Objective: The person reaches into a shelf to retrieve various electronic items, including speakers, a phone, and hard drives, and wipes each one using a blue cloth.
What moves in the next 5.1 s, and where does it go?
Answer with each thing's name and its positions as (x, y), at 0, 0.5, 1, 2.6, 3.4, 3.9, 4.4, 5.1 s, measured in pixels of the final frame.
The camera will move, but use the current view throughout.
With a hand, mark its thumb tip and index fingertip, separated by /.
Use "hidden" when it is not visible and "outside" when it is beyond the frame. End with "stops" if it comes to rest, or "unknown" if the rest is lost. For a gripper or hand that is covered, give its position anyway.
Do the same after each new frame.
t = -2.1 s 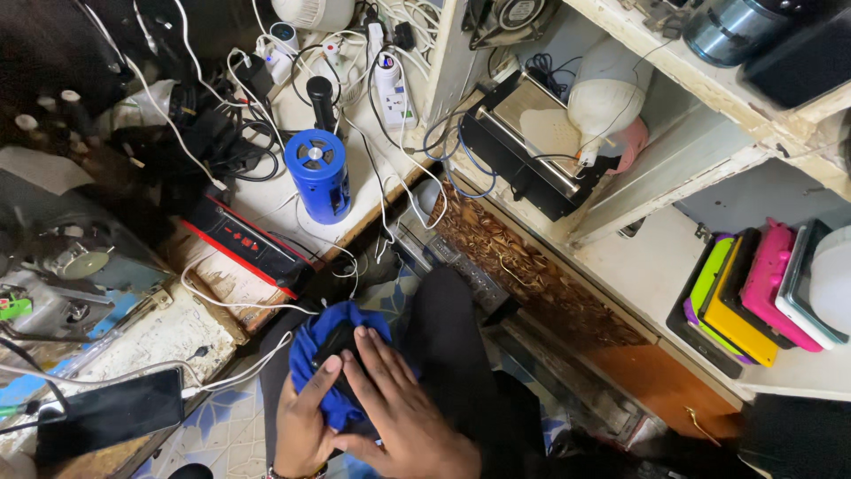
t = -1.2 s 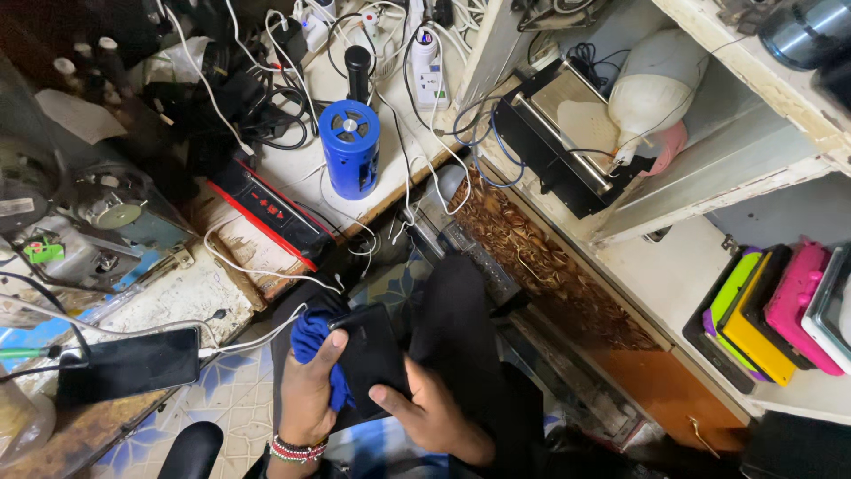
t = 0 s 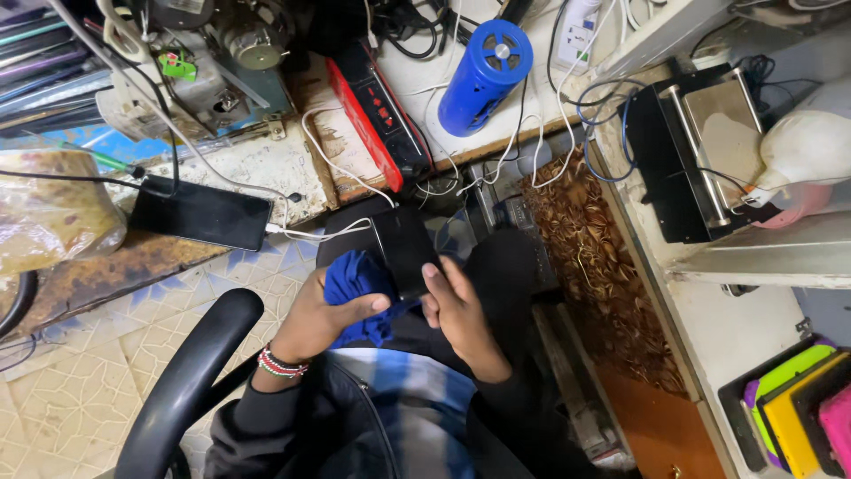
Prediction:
blue cloth: (356, 293) (360, 318) (364, 301) hidden (452, 301) (387, 286) (487, 256) (448, 288)
black power bank: (404, 250) (314, 189) (307, 174) stops
left hand: (388, 311)/(380, 308) (391, 318)/(375, 343) (349, 288)/(368, 267) unknown
right hand: (432, 279)/(431, 265) (341, 208)/(338, 199) (375, 240)/(363, 215) (784, 255)/(841, 248) (821, 277)/(810, 274) (675, 344)/(679, 322) (498, 315)/(497, 296) (520, 321)/(532, 288)

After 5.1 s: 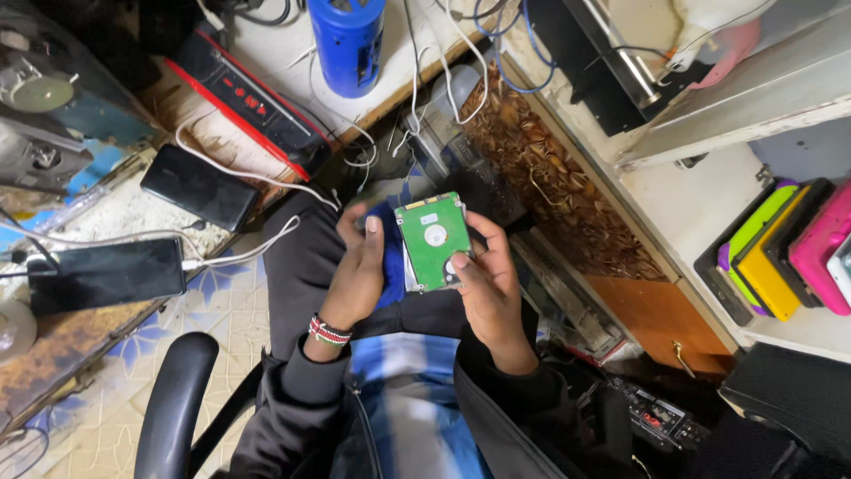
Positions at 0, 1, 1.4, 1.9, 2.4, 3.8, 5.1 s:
blue cloth: (386, 253) (447, 259) (376, 250) (408, 272) (414, 263) (413, 302) (413, 302)
silver hard drive with dark green board: (433, 241) (347, 243) (358, 243) (371, 264) (369, 270) (422, 233) (399, 243)
hard drive with blue and white label: hidden hidden hidden hidden hidden (356, 264) (335, 276)
left hand: (373, 222)/(370, 213) (344, 235)/(371, 216) (321, 231)/(389, 216) (315, 236)/(404, 225) (319, 227)/(397, 231) (308, 238)/(374, 233) (288, 248)/(367, 244)
right hand: (460, 262)/(467, 224) (462, 245)/(447, 225) (394, 304)/(395, 237) (413, 273)/(423, 238) (434, 238)/(432, 229) (458, 261)/(440, 255) (484, 260)/(468, 251)

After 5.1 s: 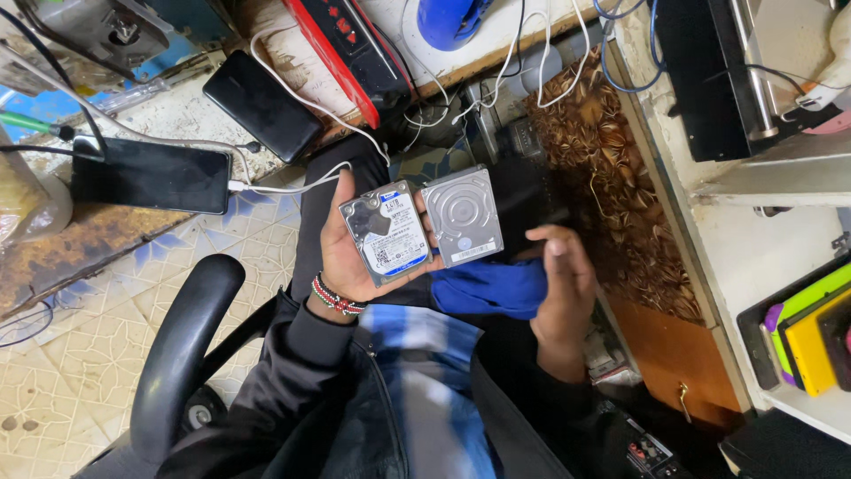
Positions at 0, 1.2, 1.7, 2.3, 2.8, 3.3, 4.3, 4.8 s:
blue cloth: (489, 287) (561, 263) (398, 260) (410, 266) (467, 313) (476, 320) (434, 310) (434, 310)
silver hard drive with dark green board: (461, 216) (474, 222) (482, 216) (481, 218) (470, 220) (468, 220) (471, 227) (470, 227)
hard drive with blue and white label: (387, 233) (408, 238) (415, 224) (414, 227) (398, 239) (395, 239) (402, 240) (402, 237)
left hand: (344, 191)/(430, 209) (351, 186)/(468, 187) (365, 169)/(474, 197) (366, 181)/(474, 193) (336, 183)/(461, 178) (331, 181)/(459, 179) (341, 190)/(470, 183) (344, 187)/(470, 181)
right hand: (550, 257)/(530, 242) (575, 284)/(610, 239) (423, 303)/(383, 260) (441, 296)/(397, 262) (497, 344)/(460, 304) (505, 347)/(471, 287) (503, 268)/(489, 274) (501, 277)/(487, 282)

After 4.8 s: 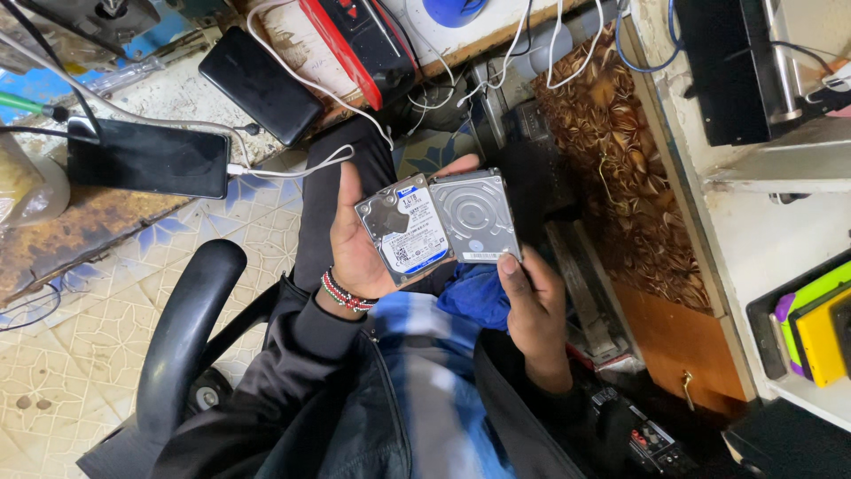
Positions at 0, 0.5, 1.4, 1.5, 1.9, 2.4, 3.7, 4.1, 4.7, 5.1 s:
silver hard drive with dark green board: (475, 217) (451, 230) (419, 231) (417, 234) (417, 238) (418, 236) (418, 234) (428, 218) hidden hidden
hard drive with blue and white label: (404, 228) (403, 226) hidden hidden hidden hidden hidden (416, 222) (474, 206) (476, 208)
left hand: (344, 175)/(476, 169) (341, 179)/(470, 167) (360, 176)/(474, 182) (359, 176)/(477, 186) (357, 176)/(481, 189) (357, 173)/(481, 186) (364, 175)/(478, 189) (381, 184)/(434, 174) (455, 215)/(462, 157) (450, 220)/(455, 165)
right hand: (506, 269)/(491, 273) (467, 294)/(468, 252) (418, 302)/(452, 239) (420, 304)/(457, 240) (417, 307)/(466, 239) (414, 304)/(469, 235) (408, 303)/(466, 232) (410, 286)/(444, 237) (502, 249)/(492, 233) (493, 256)/(481, 238)

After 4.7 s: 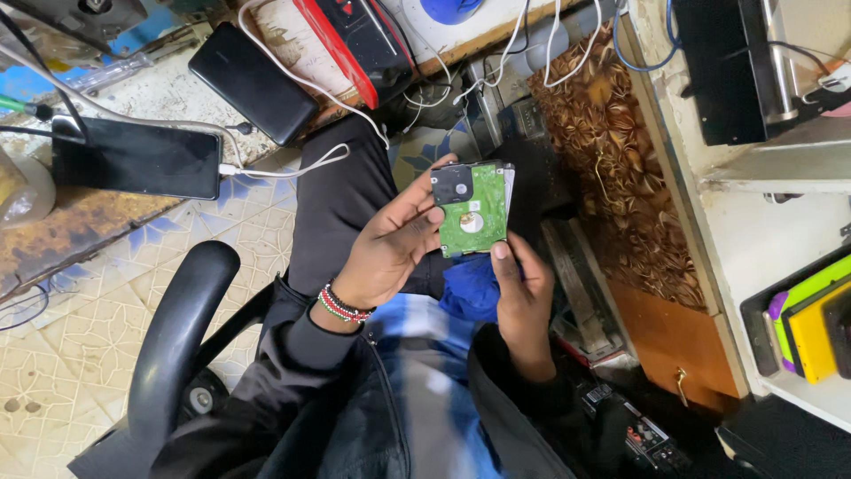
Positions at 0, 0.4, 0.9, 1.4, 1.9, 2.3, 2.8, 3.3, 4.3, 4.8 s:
hard drive with blue and white label: (469, 209) (472, 210) (472, 213) (472, 215) (470, 216) (468, 217) (467, 218) (465, 218) (465, 218) (417, 232)
left hand: (450, 218)/(457, 159) (445, 223)/(451, 167) (448, 223)/(454, 178) (453, 224)/(457, 178) (449, 212)/(460, 169) (441, 216)/(451, 178) (438, 217)/(449, 182) (435, 214)/(447, 183) (435, 213)/(447, 176) (443, 221)/(439, 200)
right hand: (498, 252)/(487, 235) (489, 259)/(477, 240) (483, 261)/(470, 244) (476, 265)/(467, 248) (472, 265)/(462, 247) (474, 266)/(462, 249) (472, 268)/(462, 248) (472, 270)/(463, 248) (468, 268)/(463, 245) (427, 293)/(445, 254)

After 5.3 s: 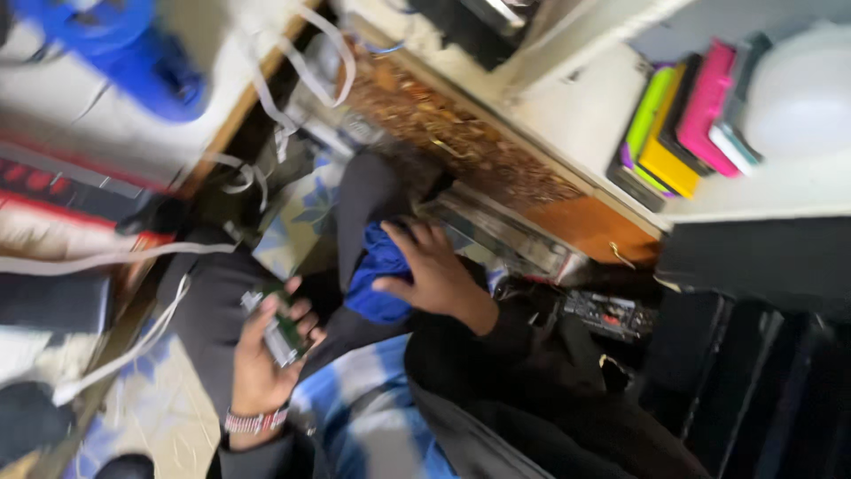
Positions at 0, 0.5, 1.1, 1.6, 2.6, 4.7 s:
blue cloth: (380, 274) (391, 256) (330, 399) (258, 421) (201, 393) (241, 351)
silver hard drive with dark green board: (277, 327) (267, 327) (241, 322) (196, 328) (23, 294) (23, 294)
hard drive with blue and white label: hidden hidden hidden (198, 366) (67, 330) (67, 330)
left hand: (275, 311)/(299, 293) (246, 314)/(287, 297) (203, 327)/(252, 281) (146, 356)/(181, 296) (29, 373)/(109, 351) (196, 311)/(218, 344)
right hand: (378, 296)/(386, 233) (383, 275)/(382, 229) (322, 342)/(291, 339) (201, 369)/(233, 322) (169, 326)/(160, 338) (579, 7)/(594, 31)

